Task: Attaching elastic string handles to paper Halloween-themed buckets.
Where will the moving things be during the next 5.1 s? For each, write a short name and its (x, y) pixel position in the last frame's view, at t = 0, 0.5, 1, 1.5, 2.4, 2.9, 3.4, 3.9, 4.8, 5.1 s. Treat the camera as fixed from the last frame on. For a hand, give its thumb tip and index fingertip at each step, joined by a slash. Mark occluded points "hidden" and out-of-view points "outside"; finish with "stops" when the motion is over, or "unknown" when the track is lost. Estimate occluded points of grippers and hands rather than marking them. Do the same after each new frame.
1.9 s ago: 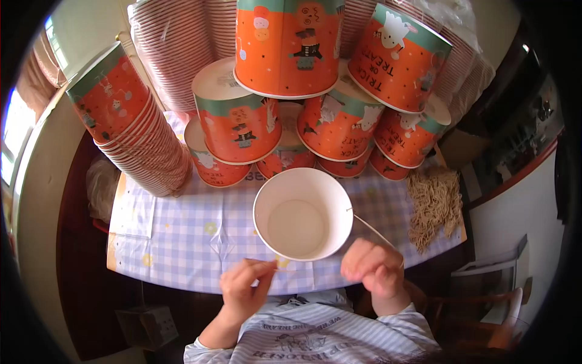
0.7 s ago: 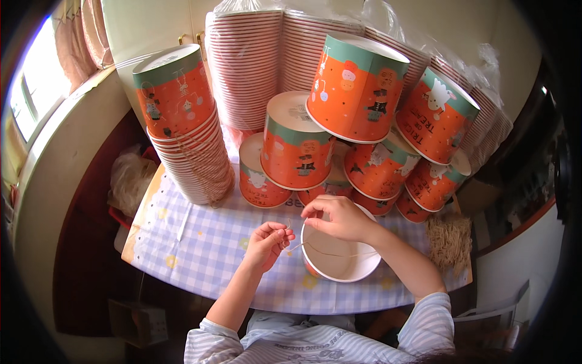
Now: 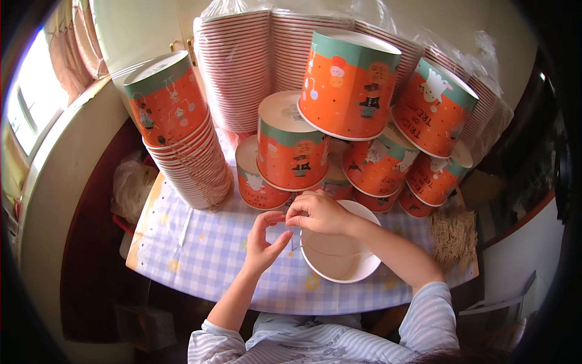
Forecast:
beige string handle: (323, 253) (321, 252) (306, 256) (306, 256) (305, 256) (303, 261) (304, 237) (310, 237) (312, 234) (310, 230)
left hand: (289, 229)/(282, 216) (295, 224)/(290, 222) (292, 243)/(293, 240) (293, 245)/(295, 241) (297, 244)/(297, 239) (284, 245)/(293, 238) (296, 250)/(300, 237) (305, 249)/(304, 238) (306, 240)/(306, 234) (301, 234)/(300, 232)
right hand: (290, 223)/(292, 220) (296, 220)/(305, 217) (310, 238)/(311, 235) (309, 243)/(309, 236) (309, 240)/(309, 238) (312, 236)/(313, 233) (313, 230)/(315, 225) (317, 219)/(318, 215) (317, 220)/(319, 223) (311, 217)/(313, 218)

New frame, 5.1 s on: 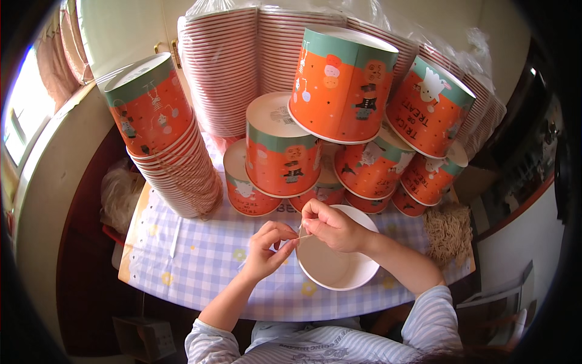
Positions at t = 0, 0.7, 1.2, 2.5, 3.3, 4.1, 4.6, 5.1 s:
beige string handle: (304, 237) (297, 236) (303, 232) (289, 247) stops
left hand: (295, 241)/(294, 239) (294, 242)/(294, 232) (292, 240)/(292, 238) (286, 238)/(291, 235) (283, 236)/(277, 229) (284, 242)/(290, 234) (285, 245)/(294, 242) (283, 237)/(291, 236)
right hand: (304, 224)/(307, 225) (296, 228)/(302, 227) (309, 216)/(313, 216) (295, 249)/(294, 245) (290, 239)/(289, 230) (296, 235)/(297, 230) (294, 237)/(297, 232) (304, 241)/(298, 241)

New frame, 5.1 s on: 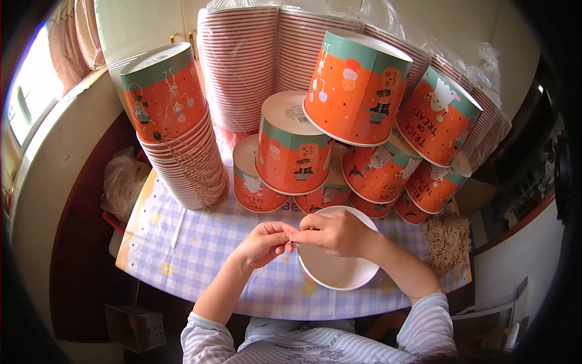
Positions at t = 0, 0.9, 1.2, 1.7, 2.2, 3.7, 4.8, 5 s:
beige string handle: (295, 244) (298, 239) (296, 239) (297, 238) (296, 239) (298, 236) (299, 230) (299, 228)
left hand: (288, 234)/(296, 234) (290, 236)/(292, 229) (290, 234)/(290, 232) (283, 227)/(284, 230) (291, 236)/(292, 235) (288, 229)/(288, 223) (294, 233)/(288, 218) (296, 232)/(292, 225)
right hand: (309, 239)/(304, 238) (308, 232)/(302, 230) (309, 231)/(299, 227) (308, 230)/(300, 228) (304, 232)/(300, 228) (301, 226)/(303, 222) (306, 225)/(306, 225) (305, 227)/(306, 225)

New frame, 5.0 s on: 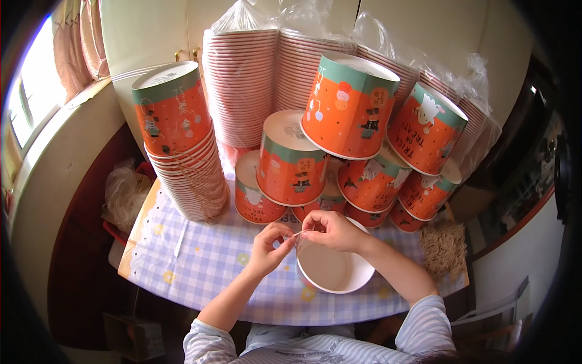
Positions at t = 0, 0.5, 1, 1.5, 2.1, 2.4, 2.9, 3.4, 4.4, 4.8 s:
orange Halloween paper bucket with white inside: (336, 255) (339, 257) (345, 261) (348, 254) (345, 253) stops
beige string handle: (298, 237) (305, 237) (309, 248) (319, 247) (306, 244) (293, 237) (309, 240) (310, 241) (308, 245) (305, 247)
left hand: (295, 241)/(291, 234) (295, 242)/(298, 243) (302, 254)/(303, 257) (298, 252)/(301, 260) (301, 247)/(303, 243) (303, 244)/(304, 245) (306, 236)/(308, 245) (307, 240)/(310, 246) (298, 241)/(303, 231) (299, 239)/(305, 230)
right hand: (304, 235)/(305, 233) (315, 243)/(313, 238) (312, 250)/(313, 245) (334, 243)/(329, 242) (314, 249)/(313, 243) (306, 237)/(307, 234) (316, 240)/(318, 237) (314, 237)/(315, 234) (311, 246)/(313, 236) (311, 247)/(306, 244)

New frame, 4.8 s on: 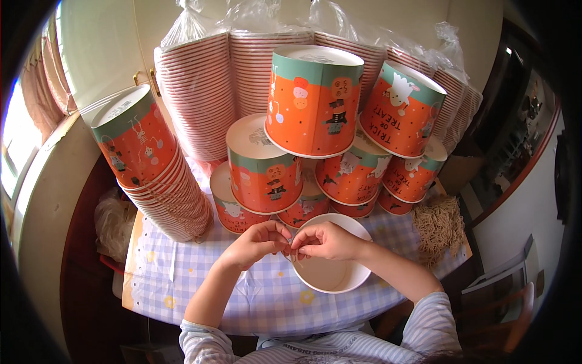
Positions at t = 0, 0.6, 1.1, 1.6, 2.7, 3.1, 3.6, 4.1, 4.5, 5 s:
beige string handle: (293, 253) (291, 251) (291, 252) (291, 252) (298, 236) (299, 239) (297, 239) (296, 239) (300, 239) (293, 240)
left hand: (285, 246)/(289, 236) (285, 248)/(290, 237) (283, 245)/(287, 235) (279, 236)/(278, 237) (299, 252)/(298, 246) (295, 252)/(293, 246) (296, 249)/(295, 244) (291, 241)/(288, 236) (291, 238)/(290, 226) (290, 242)/(290, 230)
right hand: (299, 252)/(293, 250) (295, 248)/(293, 246) (298, 250)/(294, 247) (301, 244)/(300, 235) (304, 229)/(305, 231) (302, 239)/(299, 232) (303, 239)/(295, 232) (301, 249)/(299, 233) (310, 249)/(303, 231) (306, 249)/(302, 242)

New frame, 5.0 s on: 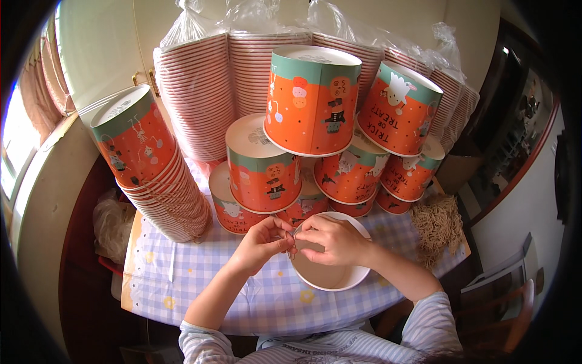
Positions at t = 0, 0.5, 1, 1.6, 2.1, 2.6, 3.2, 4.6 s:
left hand: (289, 241)/(290, 229) (289, 242)/(286, 230) (276, 235)/(275, 229) (295, 249)/(291, 241) (293, 246)/(293, 245) (289, 242)/(286, 243) (290, 244)/(287, 241) (291, 243)/(290, 239)

